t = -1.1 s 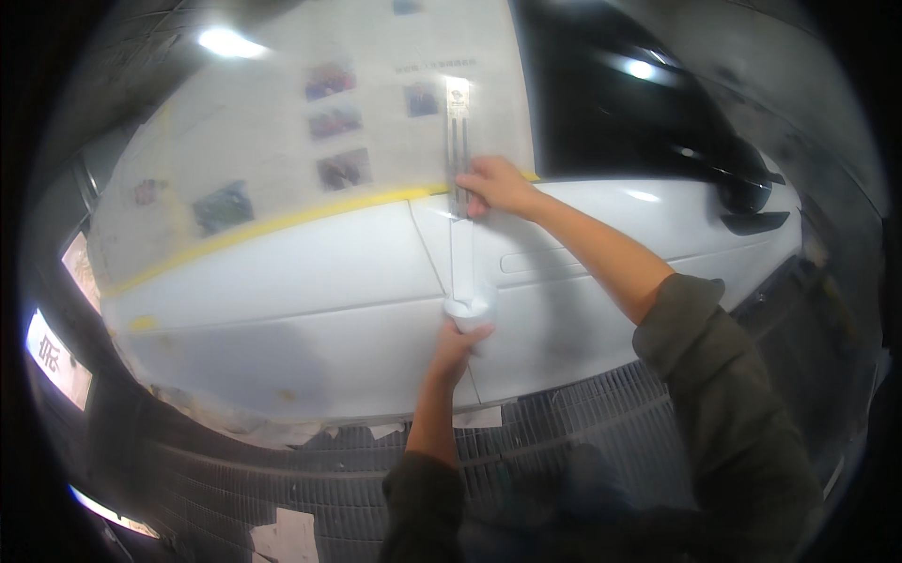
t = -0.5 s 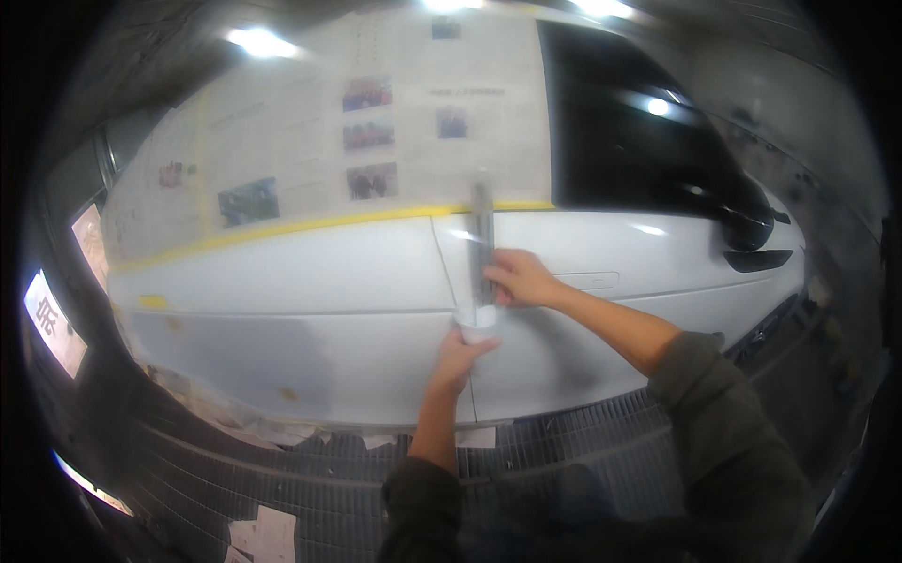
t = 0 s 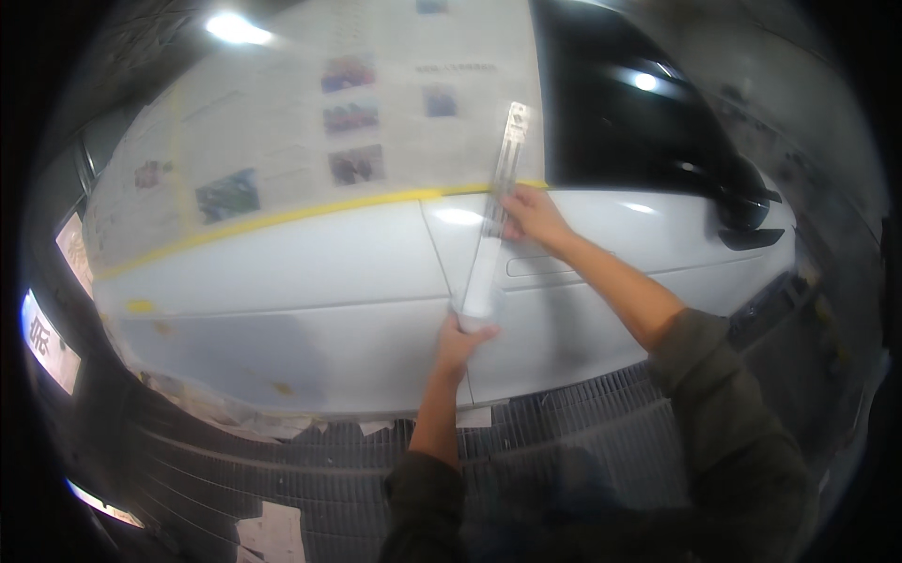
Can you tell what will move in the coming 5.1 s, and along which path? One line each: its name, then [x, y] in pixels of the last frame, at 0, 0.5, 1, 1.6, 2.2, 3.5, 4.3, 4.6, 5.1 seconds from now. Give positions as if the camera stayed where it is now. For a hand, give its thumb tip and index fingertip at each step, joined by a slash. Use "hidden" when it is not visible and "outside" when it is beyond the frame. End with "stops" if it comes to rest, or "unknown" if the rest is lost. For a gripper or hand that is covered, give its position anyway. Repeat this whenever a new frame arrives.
clear plastic cup of white paint: [474, 312] [475, 313] [479, 312] [489, 338] [492, 377] [483, 362] stops
metal paint mixing stick: [498, 208] [489, 197] [489, 197] [505, 258] [521, 335] [516, 296] [514, 298] [514, 289] [511, 286]
left hand: [496, 328]/[478, 306] [496, 331]/[479, 307] [500, 329]/[482, 304] [502, 357]/[487, 331] [503, 395]/[492, 369] [498, 380]/[487, 356] stops
right hand: [502, 198]/[498, 209] [492, 181]/[492, 198] [493, 182]/[496, 197] [500, 288]/[504, 297] [516, 347]/[517, 349] [521, 288]/[523, 297] [521, 290]/[519, 295] [518, 285]/[515, 288] [516, 281]/[514, 285]

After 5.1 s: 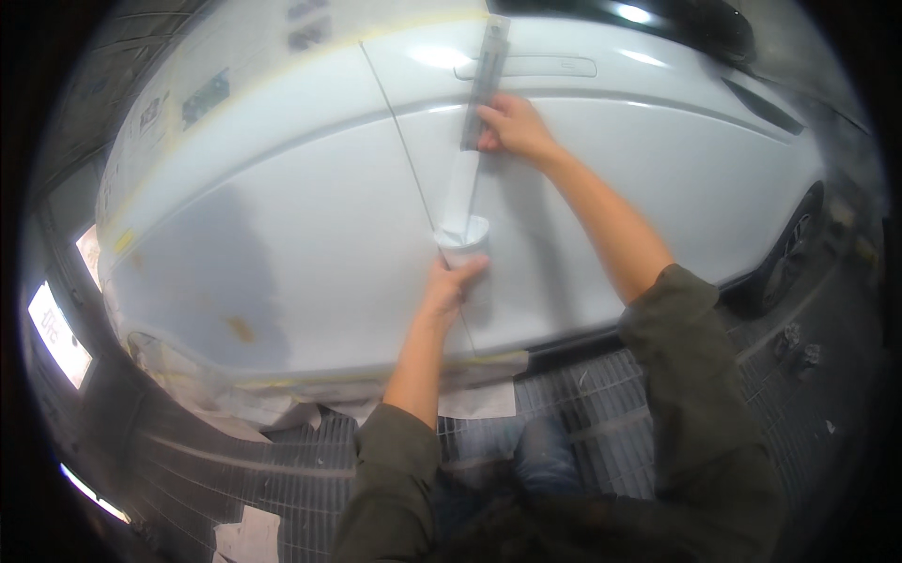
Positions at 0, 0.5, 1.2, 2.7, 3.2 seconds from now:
metal paint mixing stick: [476, 120] [479, 122] [482, 161] [473, 164] [474, 164]
right hand: [479, 108]/[481, 122] [480, 114]/[483, 127] [482, 156]/[491, 168] [490, 95]/[489, 109] [492, 94]/[489, 108]

